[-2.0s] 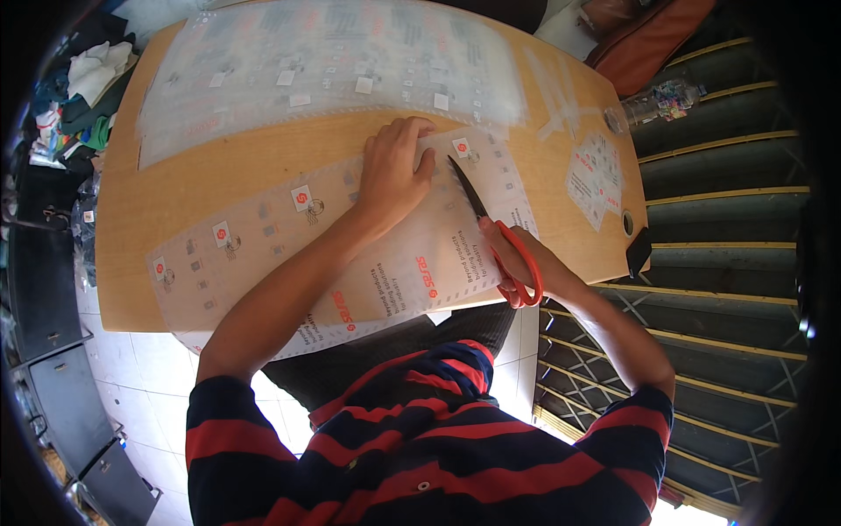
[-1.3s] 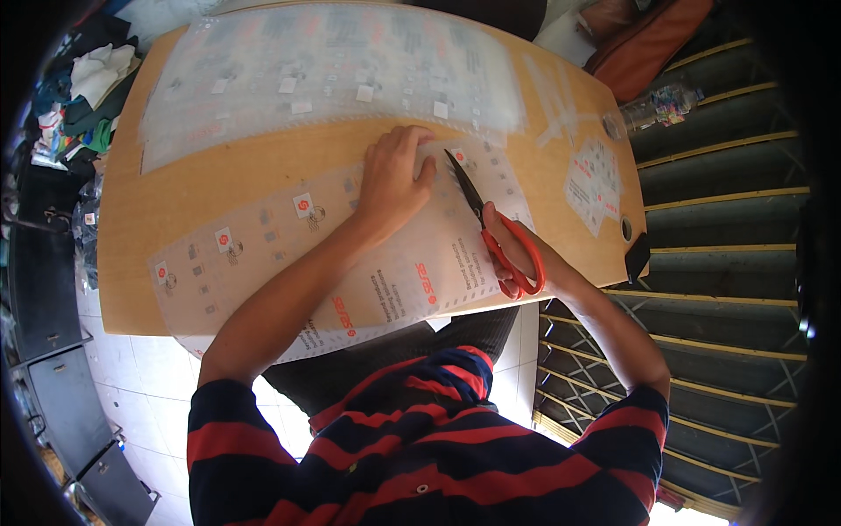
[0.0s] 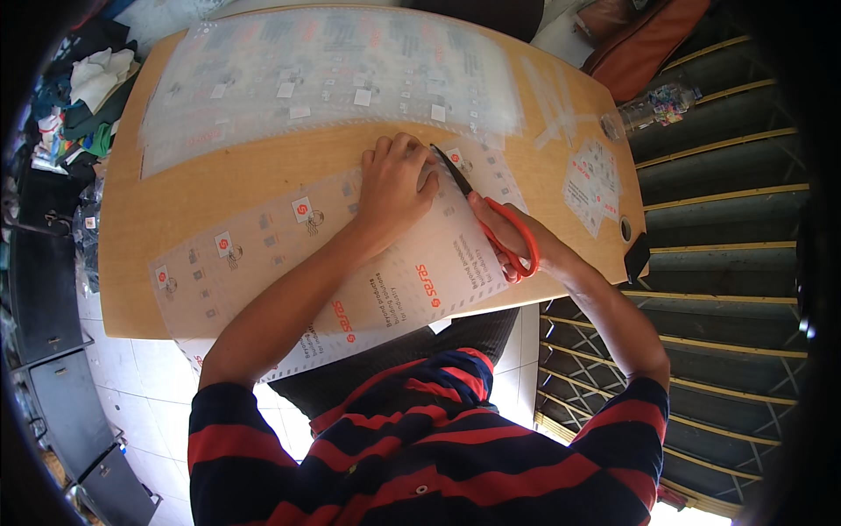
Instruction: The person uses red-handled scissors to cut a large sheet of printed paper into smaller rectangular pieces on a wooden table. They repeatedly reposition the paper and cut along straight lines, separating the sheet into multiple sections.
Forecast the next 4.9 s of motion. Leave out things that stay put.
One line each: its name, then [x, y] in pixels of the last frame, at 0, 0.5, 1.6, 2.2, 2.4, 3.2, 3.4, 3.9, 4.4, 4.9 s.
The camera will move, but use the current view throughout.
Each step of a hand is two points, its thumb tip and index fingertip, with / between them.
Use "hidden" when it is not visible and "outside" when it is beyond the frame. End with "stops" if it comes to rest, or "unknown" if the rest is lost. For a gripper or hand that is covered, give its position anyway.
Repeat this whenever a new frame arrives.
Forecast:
red-handled scissors: [481, 210] [534, 279] [525, 367] [480, 364] [476, 369] [473, 371] [475, 373] [478, 363] [476, 345] [473, 347]
large printed translucent sheet: [319, 259] [305, 248] [309, 227] stops
printed paper piece with logo and text: hidden [474, 225] [487, 239] [437, 244] [430, 243] [433, 243] [432, 237] [427, 239] [434, 240] [440, 250]
left hand: [430, 175]/[429, 164] [437, 190]/[437, 165] [429, 262]/[456, 263] [418, 268]/[407, 212] [410, 262]/[400, 199] [415, 265]/[412, 198] [415, 264]/[406, 204] [425, 238]/[424, 211] [433, 233]/[437, 223] [458, 233]/[448, 227]
right hand: [473, 190]/[502, 252] [559, 281]/[531, 331] [540, 385]/[510, 395] [488, 381]/[472, 389] [487, 385]/[469, 394] [477, 388]/[464, 393] [484, 388]/[466, 393] [476, 382]/[467, 380] [473, 361]/[467, 361] [477, 369]/[465, 371]

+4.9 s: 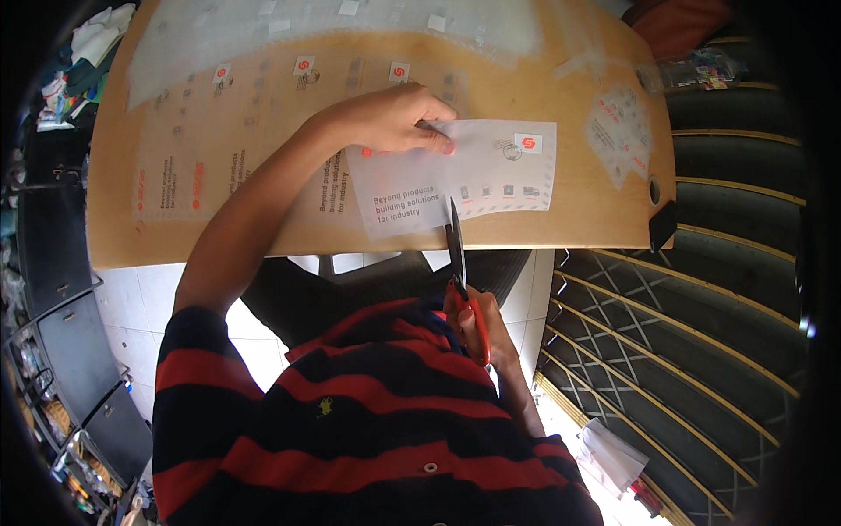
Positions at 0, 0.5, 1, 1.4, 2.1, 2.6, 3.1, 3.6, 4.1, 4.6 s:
red-handled scissors: [464, 289] [462, 287] [461, 288] [458, 288] [457, 285] [458, 284] [457, 279] [459, 275] stops
printed paper piece with logo and text: [434, 174] [434, 176] [432, 178] [428, 175] [432, 189] [433, 195] [427, 204] [420, 208] [414, 202] [411, 208]
left hand: [453, 153]/[444, 148] [449, 157]/[445, 146] [447, 158]/[440, 146] [447, 156]/[441, 147] [459, 171]/[450, 160] [460, 172]/[443, 166] [470, 174]/[455, 176] [483, 167]/[462, 182] [456, 152]/[449, 150] [448, 159]/[440, 155]
right hand: [461, 315]/[454, 316] [467, 317]/[456, 315] [463, 315]/[455, 317] [449, 309]/[456, 318] [451, 306]/[448, 313] [454, 308]/[447, 313] [445, 300]/[448, 304] [447, 295]/[447, 300] [444, 291]/[452, 303] [447, 286]/[447, 300]

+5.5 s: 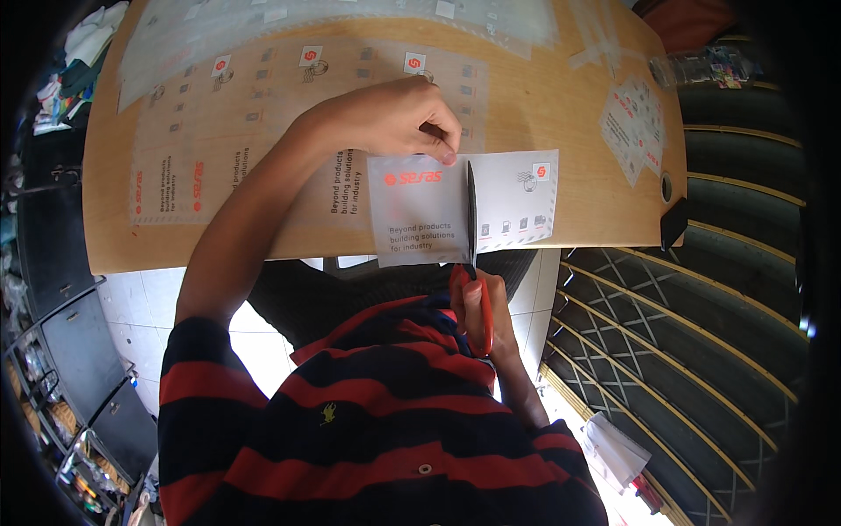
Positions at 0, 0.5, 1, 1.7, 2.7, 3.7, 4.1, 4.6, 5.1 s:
red-handled scissors: [474, 268] [475, 265] [473, 261] [457, 258] [473, 313] [468, 318] [470, 322] [483, 333] [476, 316]
large printed translucent sheet: [272, 124] [272, 124] [272, 124] [272, 124] [272, 124] [272, 124] [289, 138] [339, 173] [339, 179]
printed paper piece with logo and text: [422, 209] [425, 210] [419, 215] [400, 210] [448, 188] [635, 131] stops
printed paper piece with stamp: hidden hidden [512, 199] [512, 199] [537, 213] hidden hidden hidden hidden
left hand: [443, 162]/[440, 159] [443, 163]/[438, 159] [446, 173]/[441, 168] [427, 164]/[418, 161] [454, 238]/[490, 210] [600, 180]/[615, 147] [338, 178]/[334, 119] [416, 251]/[429, 214] [419, 252]/[438, 243]
right hand: [473, 283]/[462, 304] [470, 280]/[464, 303] [464, 272]/[462, 301] [435, 269]/[453, 293] [461, 328]/[473, 314] [453, 313]/[466, 296] [461, 334]/[471, 319] [477, 353]/[477, 349] [476, 329]/[464, 350]

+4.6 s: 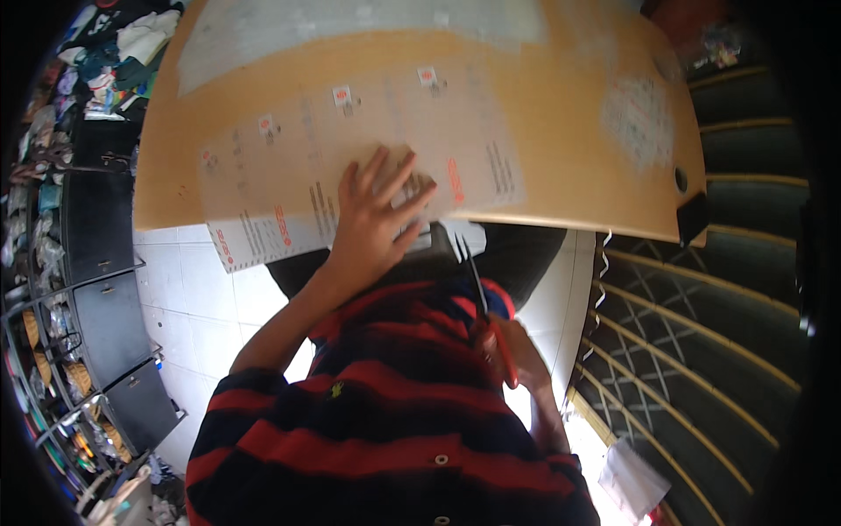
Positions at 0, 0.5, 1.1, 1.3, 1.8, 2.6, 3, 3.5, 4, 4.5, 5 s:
red-handled scissors: [486, 316] [475, 292] [475, 287] [476, 288] [472, 282] [469, 273] [462, 263] [460, 248] [460, 237] [457, 230] [453, 219]
large printed translucent sheet: [357, 160] [356, 166] [355, 168] [354, 168] [353, 170] [351, 174] [351, 177] [357, 184] stops
left hand: [420, 226]/[430, 191] [423, 227]/[437, 217] [428, 232]/[443, 220] [424, 231]/[445, 217] [423, 232]/[440, 220] [427, 239]/[439, 226] [425, 242]/[437, 232] [426, 251]/[436, 244] [418, 244]/[430, 240] [414, 247]/[424, 244] [414, 247]/[421, 242]
right hand: [476, 331]/[483, 336] [471, 299]/[466, 330] [464, 293]/[470, 330] [463, 291]/[474, 334] [464, 284]/[471, 329] [456, 271]/[470, 323] [454, 258]/[467, 323] [451, 242]/[461, 306] [461, 225]/[457, 291] [451, 220]/[454, 281] [446, 209]/[454, 273]

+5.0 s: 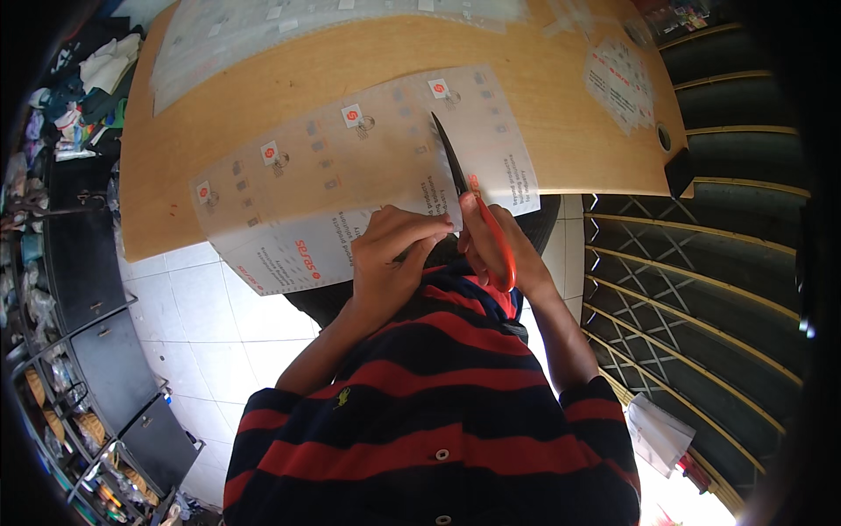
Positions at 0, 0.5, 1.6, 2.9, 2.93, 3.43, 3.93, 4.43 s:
red-handled scissors: [469, 200] [467, 190] [465, 179] [455, 152] [456, 152] [448, 134] [445, 130] [534, 174]
large printed translucent sheet: [361, 180] [361, 181] [352, 190] [339, 192] [339, 191] [310, 177] [300, 164] [263, 152]
left hand: [437, 232]/[444, 225] [438, 236]/[448, 228] [439, 236]/[449, 229] [441, 236]/[452, 228] [440, 236]/[451, 228] [409, 217]/[417, 212] [394, 217]/[400, 211] [420, 174]/[405, 153]
right hand: [463, 191]/[473, 253] [462, 175]/[470, 236] [460, 159]/[467, 220] [441, 117]/[466, 185] [441, 115]/[468, 186] [435, 94]/[461, 175] [432, 98]/[434, 154] [526, 173]/[508, 216]

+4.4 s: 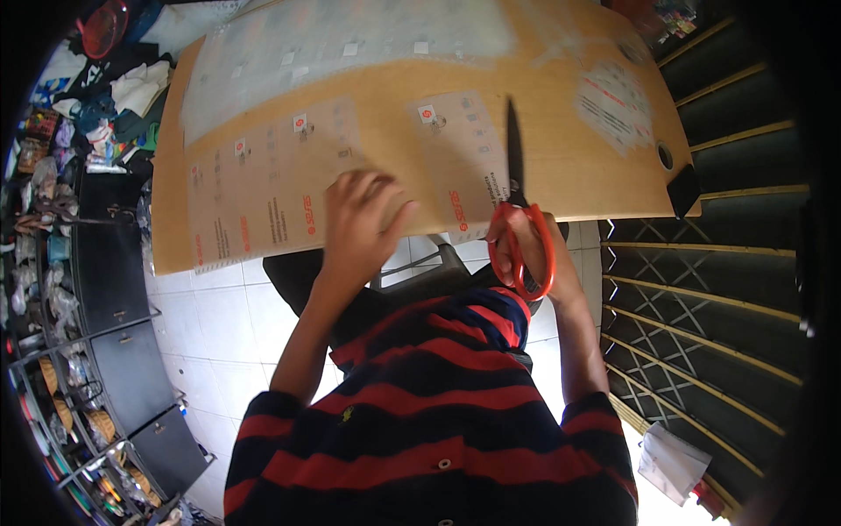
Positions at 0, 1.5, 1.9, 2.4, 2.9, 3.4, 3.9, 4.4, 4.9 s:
red-handled scissors: [518, 204] [489, 291] [492, 287] [496, 284] [496, 281] [492, 271] [493, 259] [481, 232] [483, 249]
printed paper piece with logo and text: [460, 160] [439, 191] [437, 191] [435, 190] [434, 196] [432, 208] [427, 216] [423, 204] [421, 183]
left hand: [415, 208]/[400, 190] [452, 235]/[455, 224] [450, 236]/[459, 223] [449, 237]/[460, 224] [452, 239]/[465, 229] [465, 251]/[473, 240] [471, 256]/[474, 250] [463, 244]/[463, 237] [442, 189]/[440, 176]
right hand: [507, 204]/[498, 245] [490, 293]/[486, 330] [491, 289]/[491, 330] [491, 284]/[500, 334] [493, 279]/[499, 327] [489, 266]/[492, 317] [482, 255]/[495, 307] [471, 228]/[497, 283] [483, 255]/[487, 289]

